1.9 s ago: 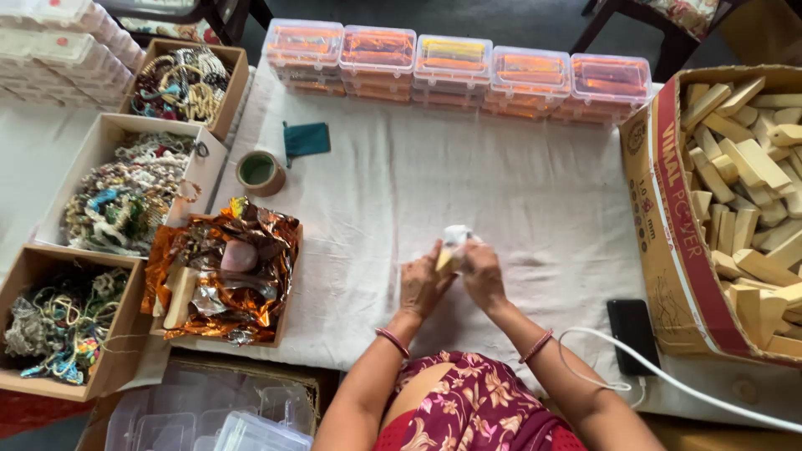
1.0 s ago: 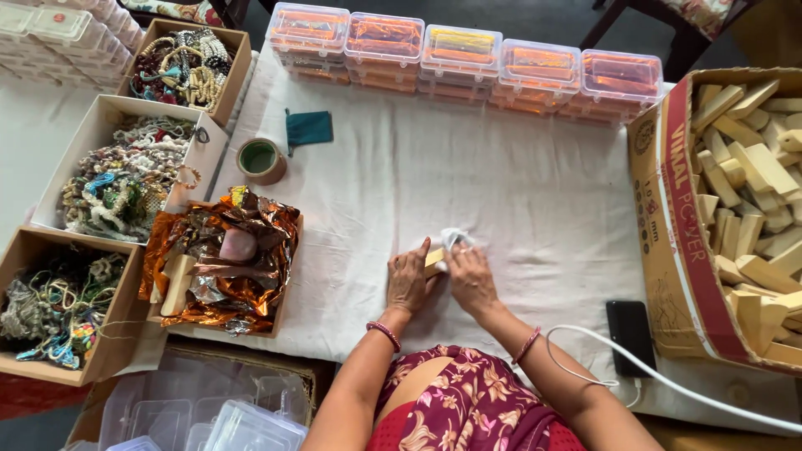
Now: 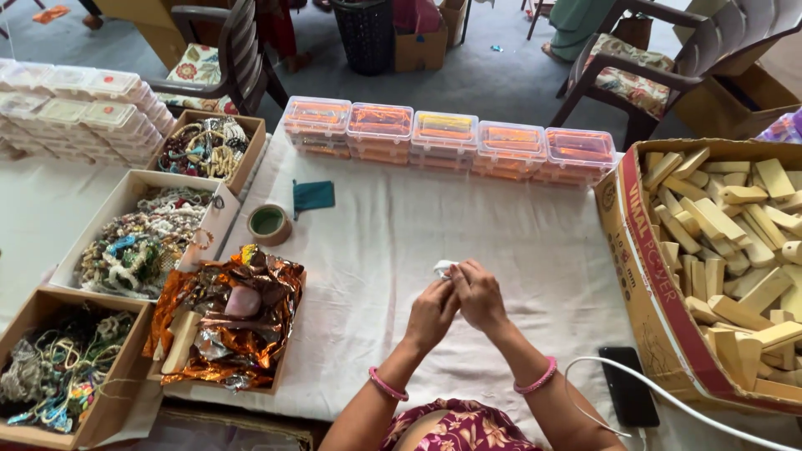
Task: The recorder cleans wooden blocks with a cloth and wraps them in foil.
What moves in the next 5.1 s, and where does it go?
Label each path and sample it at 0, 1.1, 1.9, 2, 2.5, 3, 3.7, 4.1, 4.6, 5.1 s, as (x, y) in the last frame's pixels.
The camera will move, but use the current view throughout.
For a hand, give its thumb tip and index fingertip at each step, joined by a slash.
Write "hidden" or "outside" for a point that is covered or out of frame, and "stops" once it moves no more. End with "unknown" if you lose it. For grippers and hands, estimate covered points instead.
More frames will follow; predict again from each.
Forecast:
pale wooden block: hidden (454, 290) (465, 301) (457, 304) (441, 310) (467, 299) (446, 280) (455, 295) (464, 299) (473, 304)
small white cloth: (446, 269) (461, 283) (459, 266) (459, 269) (452, 279) (468, 306) (443, 325) (465, 314) (466, 283) (483, 318)
left hand: (458, 292)/(459, 282) (467, 294)/(461, 279) (457, 281)/(467, 273) (452, 286)/(458, 276) (442, 285)/(446, 276) (475, 307)/(469, 284) (455, 288)/(443, 264) (458, 299)/(458, 275) (474, 311)/(466, 306) (482, 314)/(475, 291)
right hand: (456, 268)/(450, 274) (473, 259)/(468, 254) (474, 260)/(463, 258) (472, 270)/(466, 265) (449, 295)/(444, 280) (461, 261)/(451, 274) (451, 329)/(442, 321) (460, 262)/(442, 270) (453, 277)/(455, 274) (464, 261)/(445, 280)

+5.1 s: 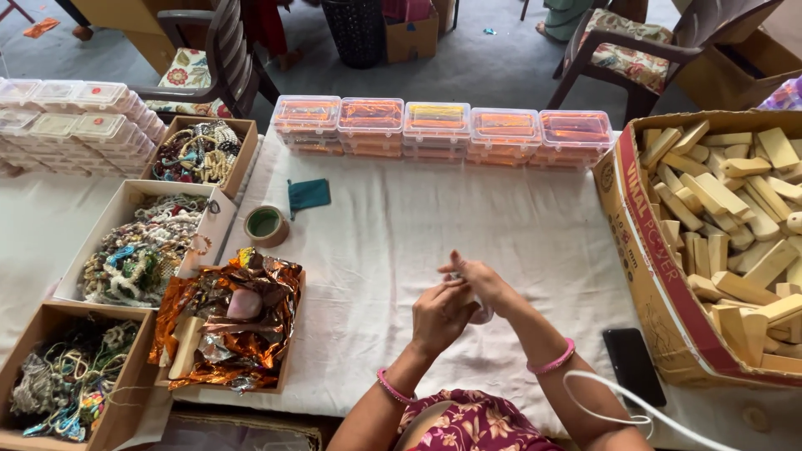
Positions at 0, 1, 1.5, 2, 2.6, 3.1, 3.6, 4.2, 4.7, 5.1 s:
pale wooden block: (466, 296) (442, 259) (454, 306) (453, 302) (452, 296) (461, 286) (455, 292) (448, 298) (459, 296) (456, 311)
small white cloth: (479, 309) (432, 267) (467, 290) (455, 255) (462, 306) (479, 296) (457, 257) (470, 271) (475, 260) (460, 272)
left hand: (476, 305)/(468, 283) (417, 273)/(441, 263) (454, 283)/(453, 288) (438, 279)/(455, 267) (461, 292)/(458, 279) (472, 293)/(468, 270) (441, 267)/(451, 253) (446, 276)/(458, 264) (452, 280)/(461, 270) (458, 296)/(464, 286)
right hand: (456, 253)/(440, 273) (414, 315)/(408, 287) (452, 264)/(458, 274) (436, 282)/(439, 258) (452, 262)/(450, 265) (472, 237)/(450, 259) (437, 291)/(436, 261) (489, 239)/(486, 232) (486, 242)/(483, 241) (469, 269)/(471, 271)

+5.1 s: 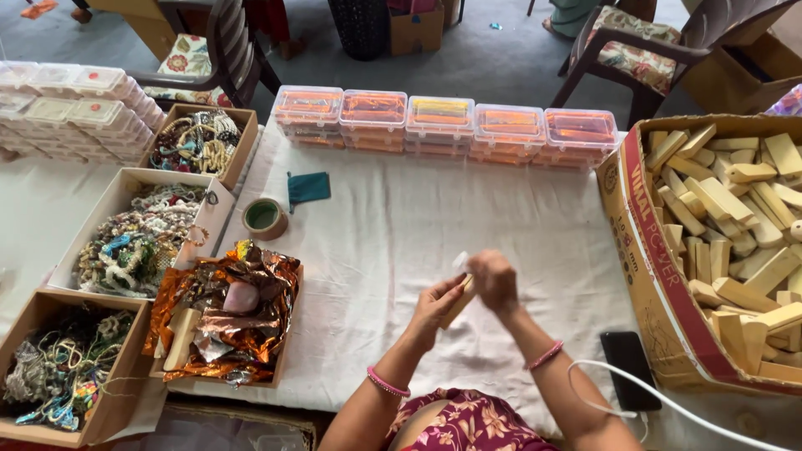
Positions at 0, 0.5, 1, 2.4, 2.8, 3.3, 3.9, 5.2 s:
pale wooden block: (457, 302) hidden hidden (433, 304) (432, 287) (430, 300) (425, 306) (430, 310)
small white cloth: (462, 263) (449, 281) (437, 273) (447, 268) (433, 304) (440, 276) (451, 272) (449, 276)
left hand: (460, 288)/(466, 277) (443, 308)/(437, 274) (419, 276)/(441, 272) (430, 284)/(439, 278) (429, 284)/(436, 277) (423, 279)/(433, 268) (397, 270)/(439, 269) (397, 272)/(440, 273)
right hand: (472, 261)/(473, 263) (440, 300)/(438, 274) (411, 299)/(412, 271) (440, 285)/(432, 270) (432, 289)/(428, 288) (438, 297)/(422, 282) (435, 305)/(428, 285) (443, 294)/(435, 274)

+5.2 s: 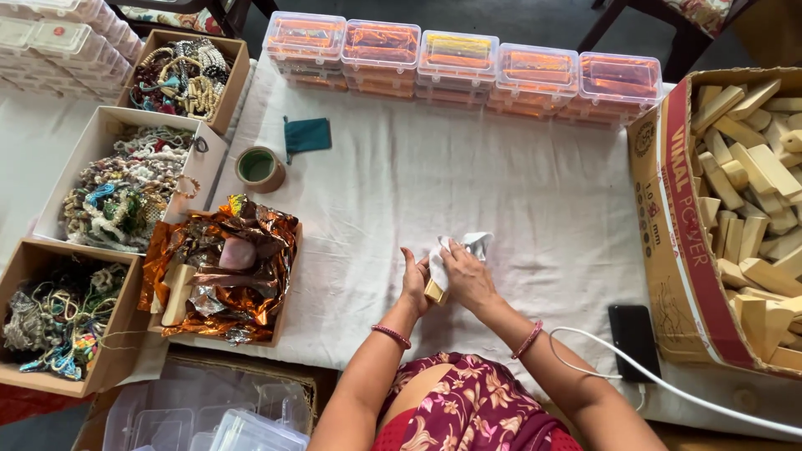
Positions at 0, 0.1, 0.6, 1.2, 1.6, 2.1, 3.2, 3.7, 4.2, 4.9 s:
pale wooden block: (435, 288) (437, 284) (451, 262) (444, 257) (449, 263) (438, 290) (453, 274) (467, 260) (456, 272) (459, 279)
small white cloth: (456, 254) (462, 258) (428, 273) (450, 264) (439, 276) (449, 257) (459, 237) (471, 226) (449, 230) (458, 257)
left hand: (401, 248)/(446, 249) (401, 249)/(442, 254) (402, 249)/(448, 247) (405, 247)/(449, 246) (405, 248)/(450, 247) (405, 245)/(448, 246) (449, 248)/(459, 243) (464, 250)/(468, 238) (448, 239)/(469, 234) (471, 262)/(473, 262)
right hand: (450, 273)/(441, 252) (447, 283)/(438, 263) (433, 289)/(428, 276) (438, 284)/(437, 276) (438, 290)/(438, 279) (442, 275)/(449, 268) (473, 235)/(471, 226) (481, 224)/(479, 222) (451, 251)/(455, 221) (469, 253)/(473, 234)

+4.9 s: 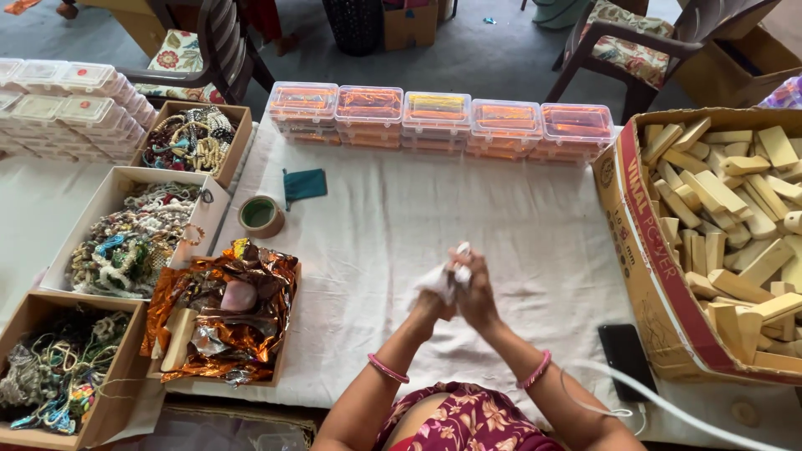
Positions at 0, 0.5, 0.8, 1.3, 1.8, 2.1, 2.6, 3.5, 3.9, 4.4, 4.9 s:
pale wooden block: (449, 301) (462, 291) (443, 284) (453, 265) (460, 275) (464, 276) (472, 267) (426, 260) (440, 252) (456, 262) (474, 274)
small white cloth: (445, 276) (458, 255) (448, 256) (462, 291) (456, 261) (470, 274) (453, 262) (447, 309) (459, 247) (469, 245) (464, 259)
left hand: (459, 283)/(461, 283) (469, 287)/(455, 281) (460, 284)/(452, 271) (458, 273)/(452, 250) (461, 290)/(459, 262) (470, 288)/(467, 262) (480, 272)/(469, 250) (416, 246)/(409, 232) (435, 254)/(445, 241) (462, 274)/(455, 249) (476, 285)/(467, 257)
right hand: (455, 270)/(458, 254) (468, 249)/(455, 256) (457, 255)/(445, 260) (461, 260)/(448, 261) (467, 254)/(455, 251) (469, 247)/(455, 254) (486, 242)/(453, 243) (447, 289)/(443, 280) (446, 279)/(443, 251) (463, 249)/(455, 237) (473, 245)/(455, 247)

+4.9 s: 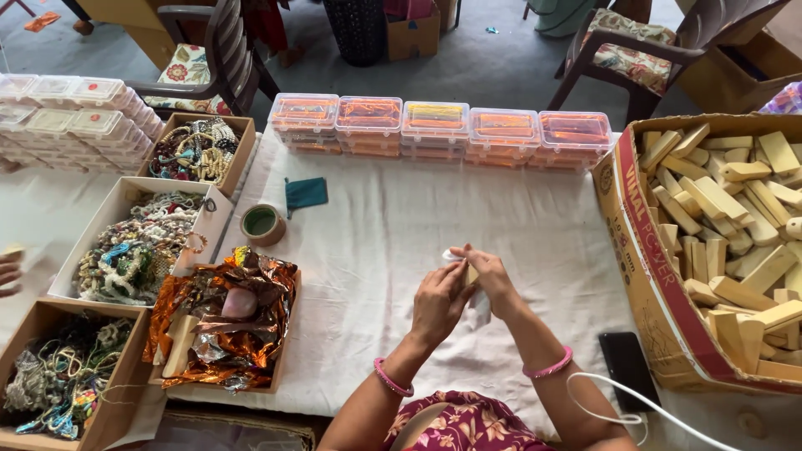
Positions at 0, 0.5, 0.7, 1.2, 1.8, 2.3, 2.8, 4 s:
pale wooden block: (469, 278) (456, 267) (442, 256) (430, 265) (430, 298) (426, 297) (433, 292) (437, 294)
small white cloth: (460, 263) (463, 291) (453, 268) (447, 326) (456, 288) (455, 288) (469, 285) (474, 286)
left hand: (471, 289)/(463, 262) (457, 266)/(459, 254) (428, 257)/(442, 251) (423, 260)/(411, 244) (434, 312)/(429, 294) (430, 308)/(421, 274) stops
right hand: (469, 250)/(452, 252) (478, 245)/(457, 236) (420, 312)/(433, 269) (440, 290)/(439, 268) (439, 299)/(440, 284) (434, 304)/(428, 285) (451, 288)/(447, 266) (463, 293)/(452, 271)

